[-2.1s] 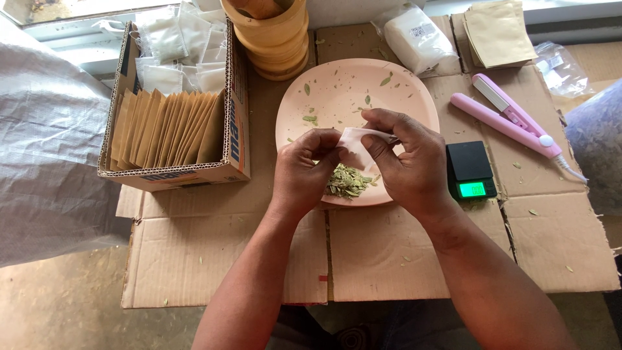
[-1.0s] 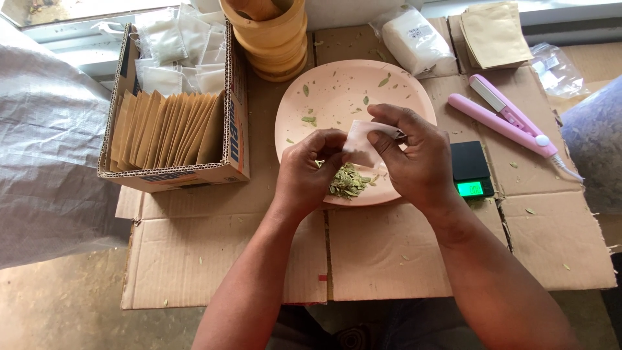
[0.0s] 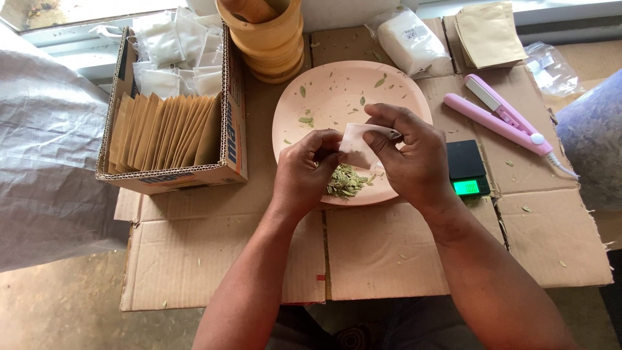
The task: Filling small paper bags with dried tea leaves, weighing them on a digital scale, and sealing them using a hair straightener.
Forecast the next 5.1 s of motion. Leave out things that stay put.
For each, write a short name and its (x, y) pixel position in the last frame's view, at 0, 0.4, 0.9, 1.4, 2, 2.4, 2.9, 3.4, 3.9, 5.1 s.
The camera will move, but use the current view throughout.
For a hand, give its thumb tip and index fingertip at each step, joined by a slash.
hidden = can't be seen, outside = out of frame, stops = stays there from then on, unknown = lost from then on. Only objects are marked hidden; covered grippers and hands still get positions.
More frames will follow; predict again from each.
white filter tea bag: (362, 145) (363, 144) (379, 135) (474, 136) (476, 144) (469, 147) (483, 137) (464, 147) (457, 144) (373, 150)
left hand: (342, 152)/(340, 136) (346, 154)/(343, 139) (349, 155)/(344, 138) (354, 159)/(352, 146) (349, 153)/(347, 142) (347, 150)/(347, 139) (340, 146)/(339, 136) (340, 146)/(339, 136) (341, 149)/(340, 138) (355, 154)/(357, 150)
right hand: (366, 130)/(369, 109) (367, 131)/(369, 110) (384, 121)/(389, 96) (479, 119)/(487, 93) (487, 126)/(489, 105) (485, 128)/(490, 106) (443, 115)/(452, 112) (487, 135)/(500, 120) (472, 130)/(478, 112) (501, 184)/(496, 170)

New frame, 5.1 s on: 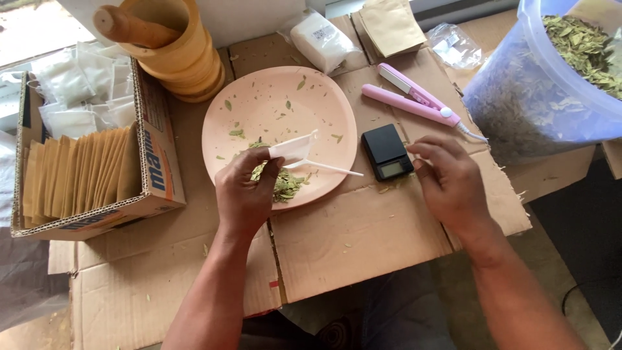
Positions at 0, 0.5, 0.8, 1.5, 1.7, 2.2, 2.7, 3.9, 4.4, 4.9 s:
white filter tea bag: (292, 151) (293, 156) (291, 156) (291, 157) (291, 156) (291, 156) (293, 156) (293, 157) (299, 156) (348, 139)
left hand: (278, 158)/(277, 153) (280, 156)/(280, 153) (278, 154)/(277, 153) (279, 155)/(278, 154) (278, 155)/(278, 154) (280, 156)/(278, 155) (279, 156)/(279, 155) (279, 157)/(279, 156) (284, 154)/(282, 150) (306, 160)/(303, 152)
right hand: (415, 159)/(408, 148) (423, 161)/(405, 161) (429, 157)/(410, 154) (429, 155)/(416, 146) (430, 155)/(416, 146) (430, 154)/(415, 146) (431, 153)/(415, 145) (430, 155)/(415, 147) (364, 156)/(367, 128) (364, 131)/(360, 107)

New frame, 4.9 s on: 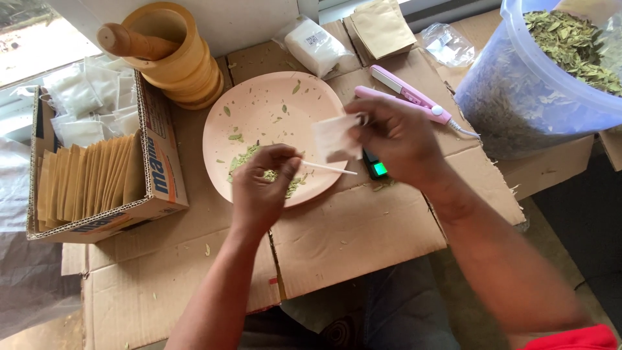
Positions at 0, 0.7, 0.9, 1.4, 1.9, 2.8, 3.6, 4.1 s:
white filter tea bag: (336, 138) (373, 130) (373, 130) (374, 136) stops
left hand: (299, 160)/(295, 152) (257, 152)/(253, 145) stops
right hand: (352, 131)/(347, 108) (387, 114)/(385, 94) (387, 114)/(382, 96) (402, 103)/(402, 89) (411, 98)/(411, 88) (412, 99)/(412, 88) (396, 104)/(396, 93) (371, 114)/(378, 98)

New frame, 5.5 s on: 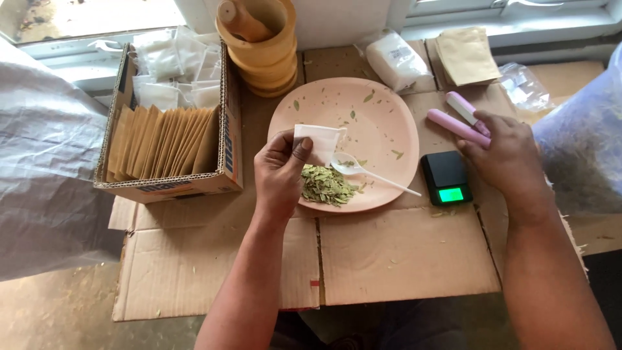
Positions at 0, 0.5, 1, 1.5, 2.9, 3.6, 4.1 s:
white filter tea bag: (316, 145) (317, 146) (315, 144) (322, 155) (329, 165) stops
pink hair straightener: (473, 129) (464, 109) (363, 139) (365, 145) stops
left hand: (309, 142)/(311, 136) (310, 141)/(313, 135) (310, 140)/(312, 134) (316, 143)/(319, 141) (320, 147)/(323, 142) stops
right hand: (463, 145)/(476, 113) (454, 132)/(469, 90) (360, 160)/(364, 117) (361, 166)/(362, 130) stops

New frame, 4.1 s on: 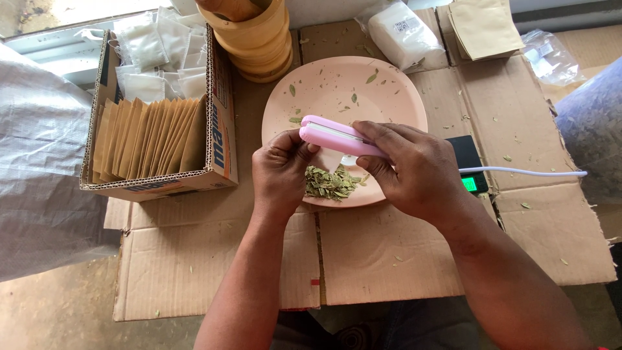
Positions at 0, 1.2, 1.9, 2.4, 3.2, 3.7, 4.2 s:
white filter tea bag: (328, 158) (329, 152) hidden hidden (332, 154) (318, 136) (297, 170)
pink hair straightener: (358, 142) (359, 142) (356, 147) (354, 148) (361, 142) (389, 112) (504, 109)
left hand: (317, 141)/(318, 134) (317, 145)/(310, 119) (310, 148)/(307, 125) (310, 148)/(307, 126) (320, 147)/(319, 127) (309, 138)/(309, 135) (289, 172)/(289, 166)
right hand: (357, 160)/(359, 122) (361, 156)/(361, 124) (354, 160)/(356, 130) (354, 161)/(356, 130) (361, 155)/(363, 122) (388, 133)/(397, 85) (487, 120)/(495, 93)

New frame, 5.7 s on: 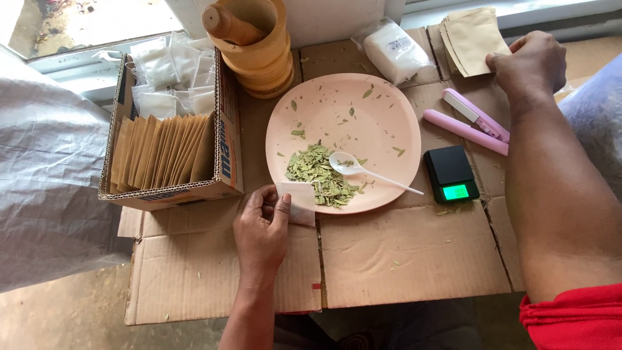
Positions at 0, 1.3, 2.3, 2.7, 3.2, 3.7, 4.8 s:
white filter tea bag: (295, 203) (305, 221) stops
brown paper pouch: (478, 43) (428, 150) (310, 223) (295, 222) (287, 217) (289, 200) (307, 178)
left hand: (286, 196)/(279, 190) (332, 204)/(326, 186) (307, 215)/(292, 187) (307, 213)/(293, 180) (288, 192)/(287, 173) (283, 162)/(293, 156) (309, 193)/(301, 145)
right hand: (487, 59)/(506, 54) (461, 143)/(458, 125) (324, 207)/(318, 182) (311, 203)/(316, 203) (302, 219)/(300, 202) (306, 220)/(296, 190) (311, 188)/(301, 185)

